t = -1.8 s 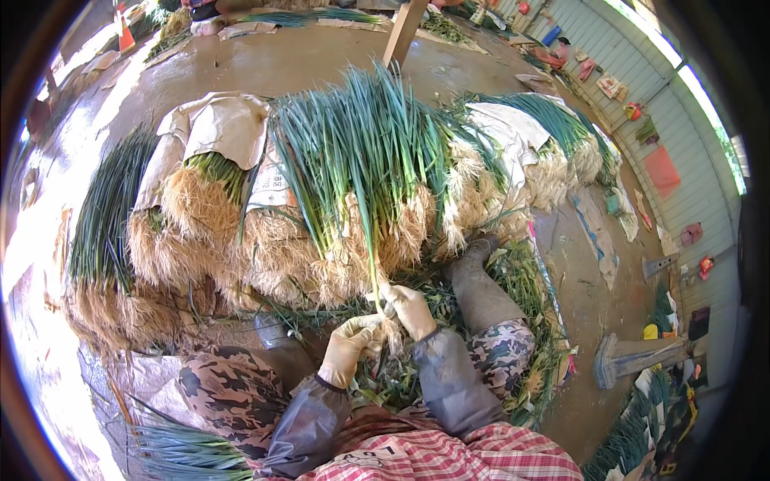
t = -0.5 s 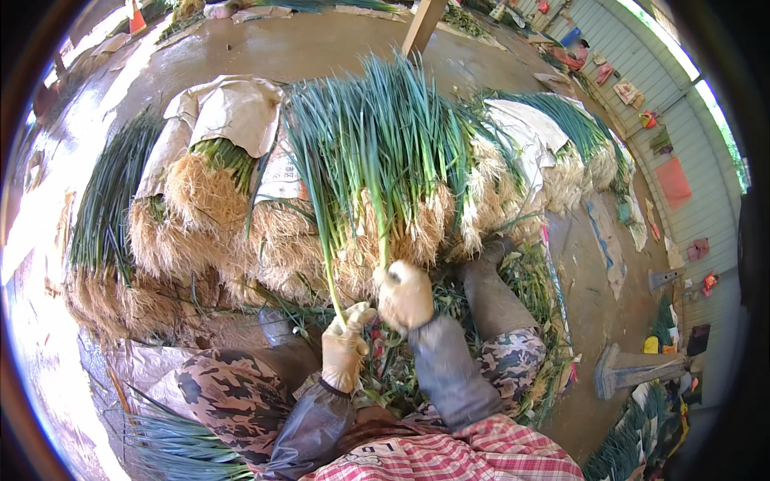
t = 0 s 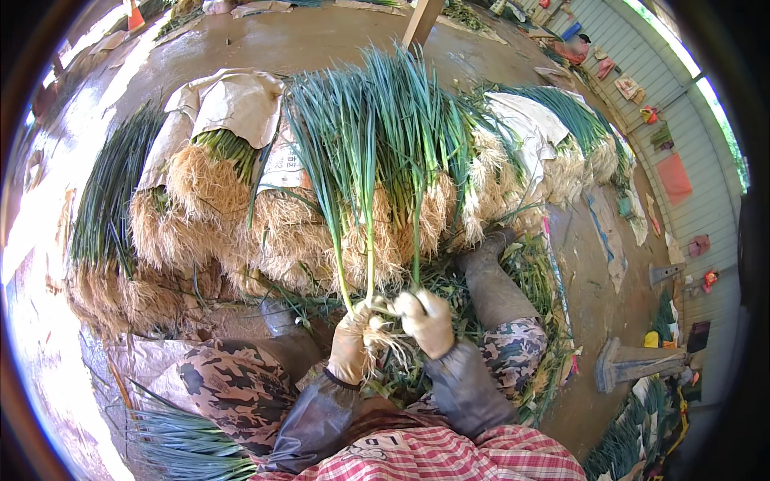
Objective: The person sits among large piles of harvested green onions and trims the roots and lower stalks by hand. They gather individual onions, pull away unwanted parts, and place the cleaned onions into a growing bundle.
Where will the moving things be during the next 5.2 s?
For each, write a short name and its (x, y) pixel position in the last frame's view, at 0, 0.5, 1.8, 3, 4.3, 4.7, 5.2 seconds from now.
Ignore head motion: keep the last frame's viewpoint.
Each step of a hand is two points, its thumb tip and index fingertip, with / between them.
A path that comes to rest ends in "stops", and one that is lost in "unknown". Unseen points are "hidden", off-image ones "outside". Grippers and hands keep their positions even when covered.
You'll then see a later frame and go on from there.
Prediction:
bundle of trimmed green onions: (354, 259) (284, 237) (269, 243) (317, 263) (325, 267) (322, 269) (267, 264)
left hand: (361, 305)/(375, 301) (322, 300)/(337, 296) (316, 298)/(324, 289) (376, 312)/(388, 305) (387, 326)/(377, 305) (378, 335)/(378, 305) (316, 304)/(313, 290)
right hand: (405, 298)/(402, 301) (359, 252)/(401, 214) (333, 233)/(346, 238) (377, 244)/(356, 253) (412, 311)/(417, 313) (401, 286)/(395, 293) (320, 246)/(323, 252)

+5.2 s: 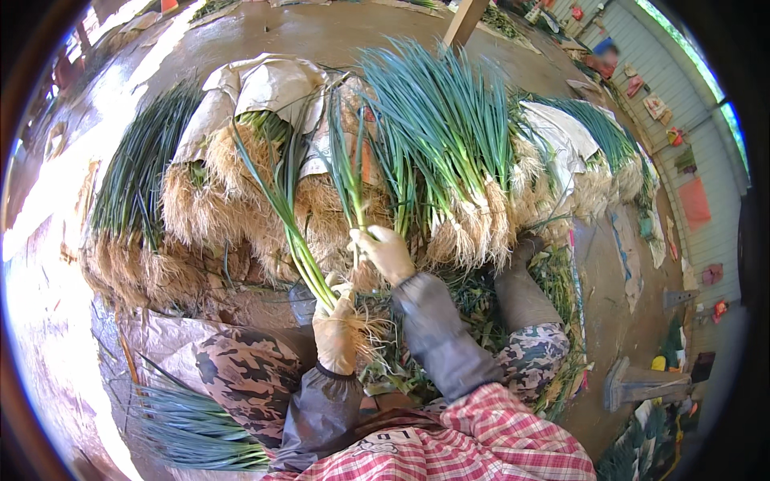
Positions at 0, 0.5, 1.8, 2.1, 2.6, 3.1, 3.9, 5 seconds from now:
bundle of trimmed green onions: (301, 249) (352, 255) (359, 259) (357, 258) (364, 258) (360, 259) (328, 249) (318, 258)
single green onion: (353, 198) (389, 229) hidden hidden hidden hidden hidden hidden
left hand: (348, 294)/(345, 280) (399, 308)/(402, 301) (398, 308)/(405, 303) (402, 312)/(401, 302) (398, 314)/(413, 308) (398, 316)/(412, 313) (378, 299)/(370, 281) (373, 306)/(360, 284)
right hand: (354, 237)/(356, 243) (406, 238)/(394, 246) (421, 270)/(392, 278) (396, 280)/(390, 269) (438, 308)/(434, 314) (436, 289)/(425, 294) (398, 218)/(407, 230) (388, 242)/(394, 256)

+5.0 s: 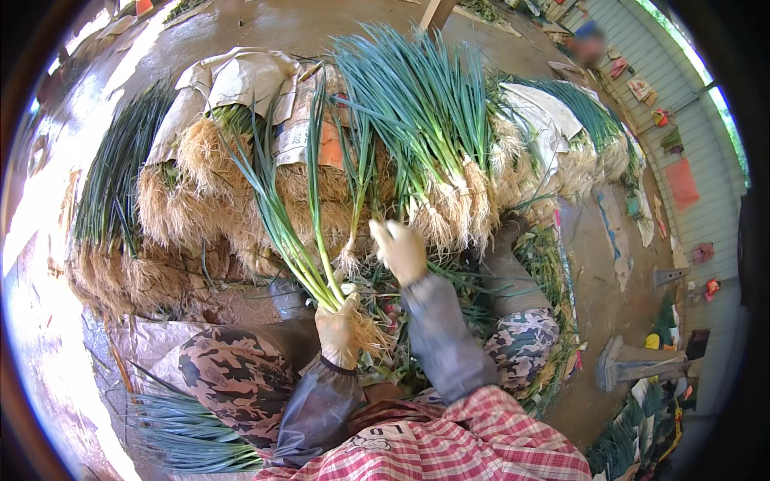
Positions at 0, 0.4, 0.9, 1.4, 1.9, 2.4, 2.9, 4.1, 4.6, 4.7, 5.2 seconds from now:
bundle of trimmed green onions: (301, 249) (330, 249) (342, 246) (319, 260) (314, 250) (330, 250) (350, 250) (351, 250) (352, 249) (351, 249) (362, 247)
left hand: (358, 296)/(344, 275) (376, 297)/(367, 291) (380, 297)/(390, 294) (354, 316)/(367, 325) (368, 295)/(361, 281) (378, 296)/(375, 293) (383, 300)/(379, 295) (396, 306)/(397, 298) (398, 305)/(396, 297) (392, 302)/(393, 297) (396, 309)/(410, 305)
right hand: (372, 231)/(379, 245) (383, 250)/(382, 256) (393, 253)/(376, 269) (414, 329)/(422, 330) (378, 243)/(372, 253) (417, 262)/(408, 272) (401, 271)/(409, 279) (406, 284)/(411, 290) (406, 255)/(407, 258) (416, 280)/(414, 277) (399, 230)/(378, 247)

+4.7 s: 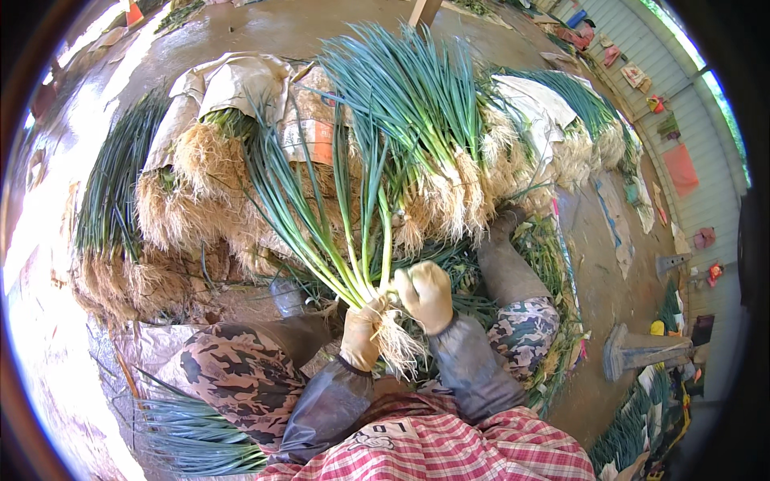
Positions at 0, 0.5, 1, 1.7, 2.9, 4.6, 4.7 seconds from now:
bundle of trimmed green onions: (339, 247) (350, 243) (329, 255) (336, 247) (339, 252) (355, 247) (356, 248)
left hand: (383, 297)/(384, 291) (387, 303)/(401, 299) (357, 321)/(378, 309) (391, 304)/(390, 297) (391, 301)/(394, 296) (393, 304)/(397, 298) (394, 305)/(400, 299)
right hand: (405, 273)/(404, 270) (386, 224)/(367, 243) (428, 290)/(436, 297) (375, 252)/(363, 259) (457, 268)/(432, 270) (472, 296)/(450, 311) (469, 289)/(447, 303)

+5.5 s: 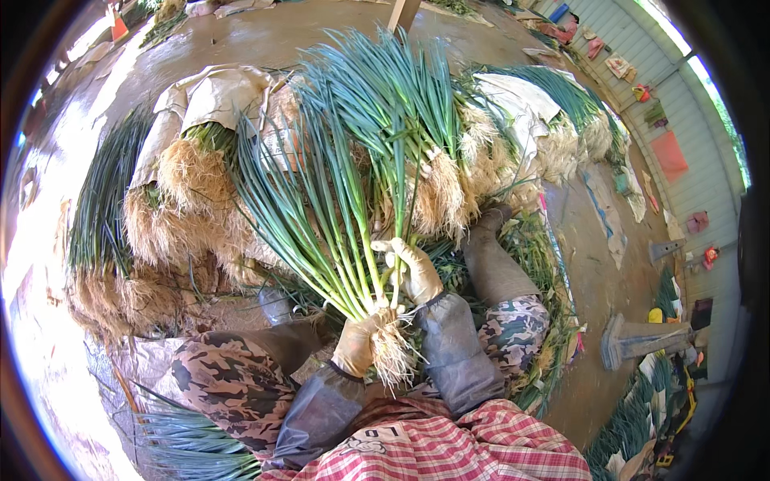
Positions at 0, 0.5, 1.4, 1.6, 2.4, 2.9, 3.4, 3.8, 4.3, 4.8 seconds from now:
bundle of trimmed green onions: (337, 253) (338, 256) (334, 260) (338, 253) (317, 264) (299, 249) (311, 255) (309, 249) (316, 258) (314, 262)
small clump of green onions: hidden hidden hidden hidden hidden (403, 129) (383, 189) (395, 167) (379, 175) (379, 175)
peeled onion leaf: hidden hidden (474, 296) (453, 306) hidden hidden hidden hidden hidden hidden
left hand: (384, 311)/(387, 301) (377, 309)/(384, 305) (369, 307)/(376, 307) (364, 305)/(377, 298) (331, 346)/(352, 346) (364, 306)/(377, 294) (375, 306)/(382, 293) (374, 307)/(378, 294) (374, 313)/(381, 304) (369, 313)/(386, 299)
right hand: (400, 244)/(380, 247) (409, 267)/(403, 279) (484, 329)/(467, 338) (453, 332)/(452, 342) (456, 243)/(446, 250) (432, 168)/(438, 171) (394, 277)/(387, 275) (440, 237)/(443, 237) (370, 250)/(368, 248) (434, 298)/(431, 309)

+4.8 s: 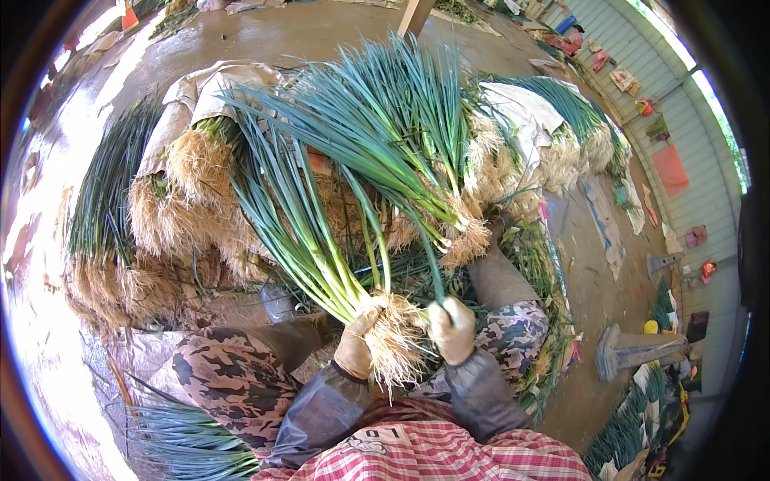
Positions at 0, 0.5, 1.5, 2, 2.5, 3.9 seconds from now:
bundle of trimmed green onions: (322, 259) (327, 256) (336, 261) (339, 259) (336, 261) (337, 252)
small clump of green onions: (387, 177) (387, 177) (387, 177) (394, 178) (367, 216) hidden
left hand: (375, 311)/(392, 299) (389, 318)/(393, 308) (387, 320)/(399, 312) (368, 327)/(392, 307) (384, 315)/(394, 303) (386, 317)/(394, 303)
right hand: (439, 300)/(436, 311) (361, 234)/(357, 241) (437, 253)/(415, 262) (459, 238)/(467, 232) (392, 275)/(392, 280) (376, 240)/(371, 246)

